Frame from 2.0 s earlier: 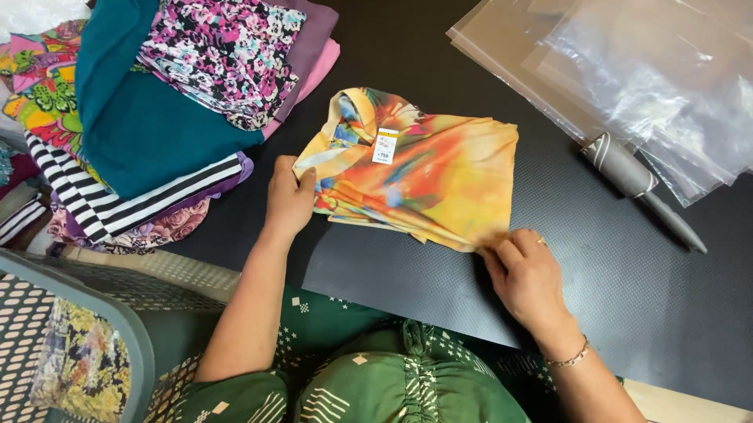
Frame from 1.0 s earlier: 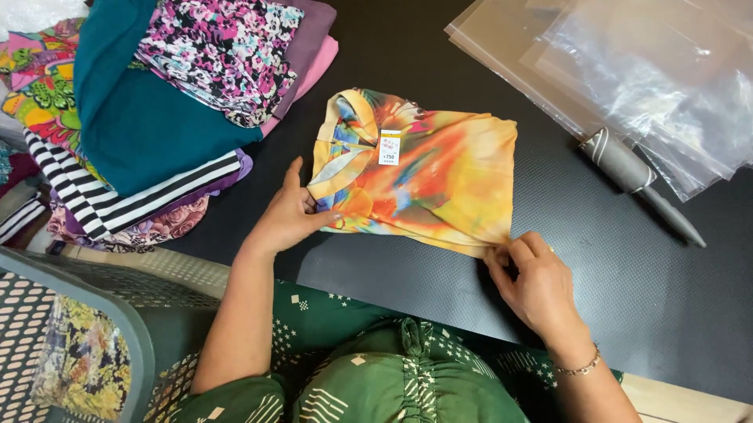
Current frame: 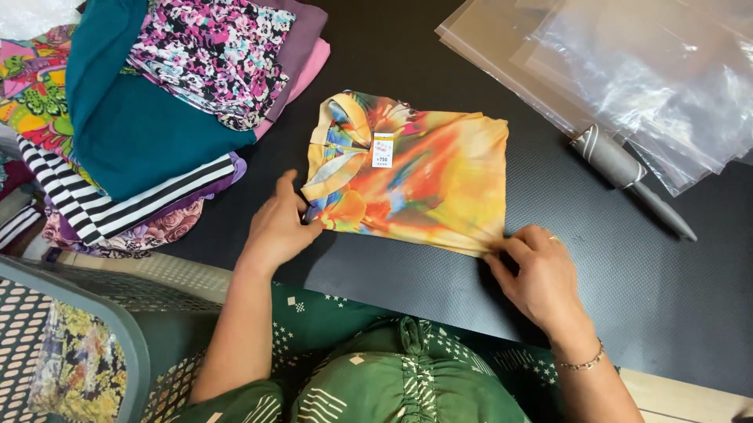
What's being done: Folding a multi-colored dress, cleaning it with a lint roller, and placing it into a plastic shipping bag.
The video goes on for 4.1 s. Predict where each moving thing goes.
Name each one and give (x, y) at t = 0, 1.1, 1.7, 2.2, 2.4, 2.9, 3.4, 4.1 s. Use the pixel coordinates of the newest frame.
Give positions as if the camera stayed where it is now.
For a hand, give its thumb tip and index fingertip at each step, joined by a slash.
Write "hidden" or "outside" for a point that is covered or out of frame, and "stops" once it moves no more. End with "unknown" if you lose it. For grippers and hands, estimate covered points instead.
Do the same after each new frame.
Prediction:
gray lint roller: (624, 173) (446, 131) (491, 166) (549, 206) (454, 191) (462, 157) (490, 233) (494, 285)
left hand: (320, 229)/(293, 174) (370, 82)/(368, 76) (396, 117)/(388, 100) stops
right hand: (488, 258)/(494, 249) (472, 169)/(474, 151) (504, 208)/(502, 204) (552, 246)/(556, 240) (472, 231)/(474, 225) (474, 191)/(484, 185) (522, 249)/(518, 236) (520, 294)/(514, 285)

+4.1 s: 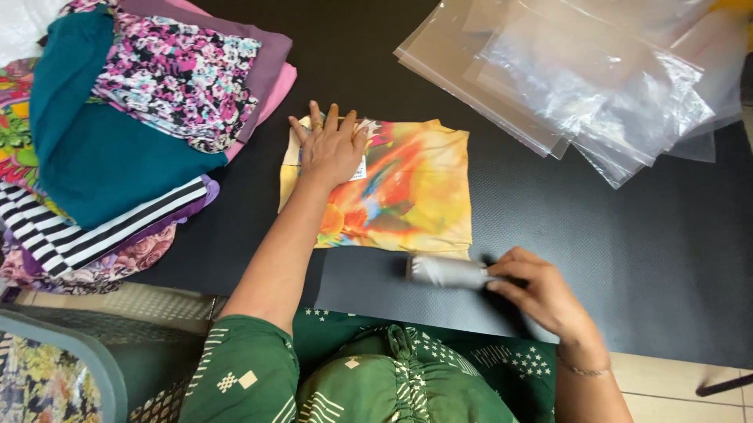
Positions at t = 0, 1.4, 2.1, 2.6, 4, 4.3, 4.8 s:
multi-colored yellow-orange dress: (382, 188) (383, 187) (383, 190) (450, 237) (463, 230) stops
gray lint roller: (465, 275) (443, 102) stops
left hand: (360, 129)/(354, 114) (392, 214)/(350, 181) (350, 212)/(296, 184) (427, 193)/(410, 156) (412, 167)/(392, 153) (404, 283)/(385, 285) (396, 278)/(390, 275)
right hand: (491, 284)/(485, 277) (422, 128)/(434, 107) (415, 155)/(429, 144) (500, 252)/(512, 259) (532, 194)/(535, 207) (529, 276)/(528, 284) (522, 297)/(520, 301)

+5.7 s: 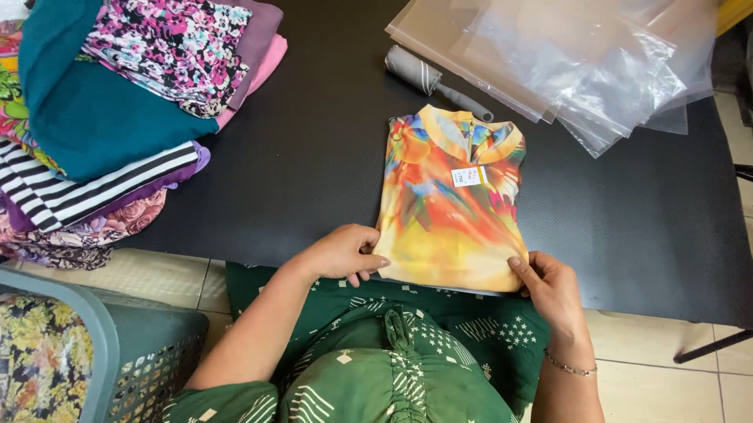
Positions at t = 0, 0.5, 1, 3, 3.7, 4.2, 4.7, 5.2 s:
multi-colored yellow-orange dress: (452, 200) (456, 197) (452, 198) (459, 183) (454, 189) stops
clear plastic bag: (485, 49) (485, 49) (485, 49) (485, 49) (499, 58) (514, 54) outside (482, 165)
left hand: (383, 264)/(379, 263) (398, 263)/(391, 248) (375, 259)/(372, 223) (414, 130)/(404, 120) (404, 118)/(398, 110) (404, 119)/(400, 113) (396, 98)/(396, 110) (412, 144)/(420, 98)
right hand: (513, 260)/(513, 269) (525, 265)/(520, 265) (522, 259)/(529, 247) (659, 297)/(661, 288) (562, 97)/(571, 85) (582, 69)/(589, 68) outside (396, 201)/(386, 178)

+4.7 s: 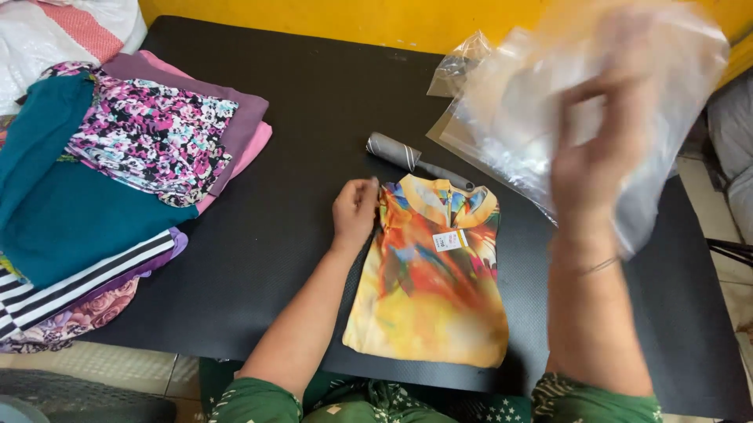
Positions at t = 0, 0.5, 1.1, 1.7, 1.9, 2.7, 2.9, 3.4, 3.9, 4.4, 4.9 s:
clear plastic bag: (618, 123) (458, 249) (377, 177) (320, 200) (315, 196) (316, 198) (313, 197) (313, 193) (313, 190) (330, 192) (319, 198)
left hand: (373, 183)/(374, 192) (386, 234)/(394, 190) (293, 178)/(302, 145) (387, 232)/(385, 241) (354, 214)/(359, 219) (360, 225)/(353, 230) (352, 219)/(348, 218) (264, 207)/(272, 197) (360, 238)/(385, 213) (319, 239)/(352, 222) (292, 190)/(312, 182)
right hand: (572, 87)/(574, 97) (373, 286)/(362, 263) (414, 223)/(420, 227) (371, 274)/(371, 268) (402, 223)/(402, 230) (382, 235)/(377, 244) (388, 231)/(382, 243) (417, 244)/(418, 246) (400, 220)/(387, 190) (395, 214)/(407, 179) (364, 304)/(357, 269)

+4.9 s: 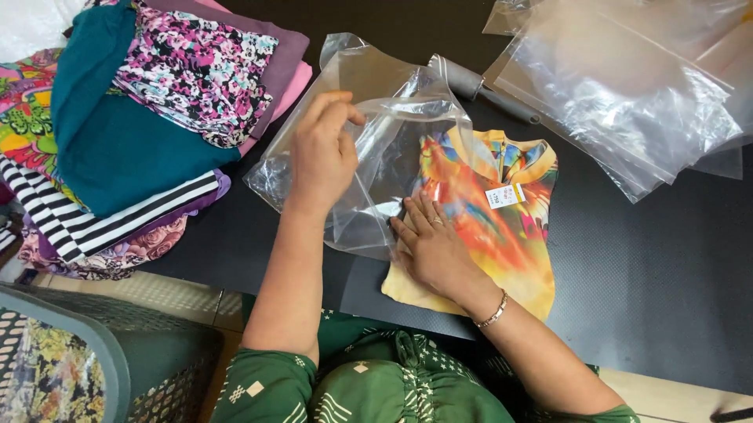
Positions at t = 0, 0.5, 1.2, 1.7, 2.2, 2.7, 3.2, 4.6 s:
multi-colored yellow-orange dress: (480, 223) (472, 227) (474, 243) (524, 257) (535, 261) (514, 259) (504, 269) (494, 260)
clear plastic bag: (359, 147) (350, 154) (358, 145) (367, 141) (423, 124) (436, 138) (412, 120) (440, 131)
left hand: (334, 135)/(356, 126) (353, 169)/(370, 146) (382, 185)/(384, 157) (428, 179)/(440, 171) (470, 175)/(508, 155) (475, 208)/(514, 159) (457, 180)/(482, 146) (478, 201)/(500, 190)
right hand: (400, 258)/(394, 223) (472, 171)/(496, 126) (488, 195)/(508, 173) (568, 229)/(580, 213) (575, 236)/(574, 214) (519, 225)/(523, 195) (499, 238)/(509, 217) (483, 205)/(493, 183)

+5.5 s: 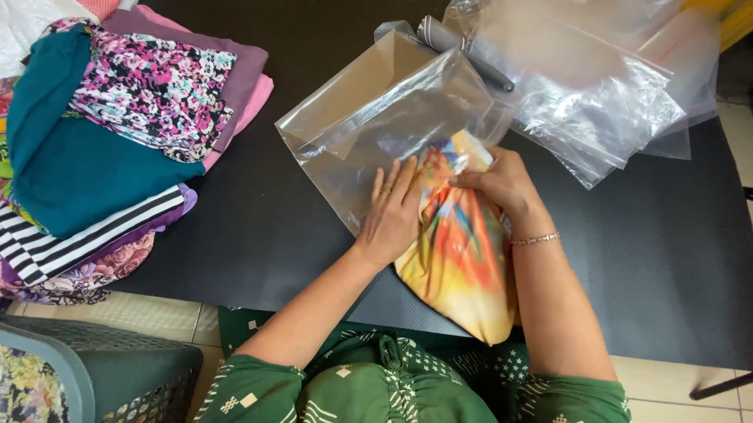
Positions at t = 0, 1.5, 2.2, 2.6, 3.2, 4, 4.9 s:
multi-colored yellow-orange dress: (459, 235) (451, 228) (469, 211) (477, 209) (472, 202) (471, 202) (462, 203)
left hand: (426, 201)/(423, 171) (397, 221)/(390, 186) (390, 211)/(389, 206) (378, 220)/(372, 201) (424, 219)/(423, 216) (432, 190)/(427, 182) (380, 231)/(379, 214)
right hand: (444, 185)/(459, 161) (447, 160)/(471, 139) (409, 280)/(429, 216) (482, 198)/(481, 189) (490, 184)/(487, 181) (467, 172)/(467, 167) (420, 249)/(415, 201)

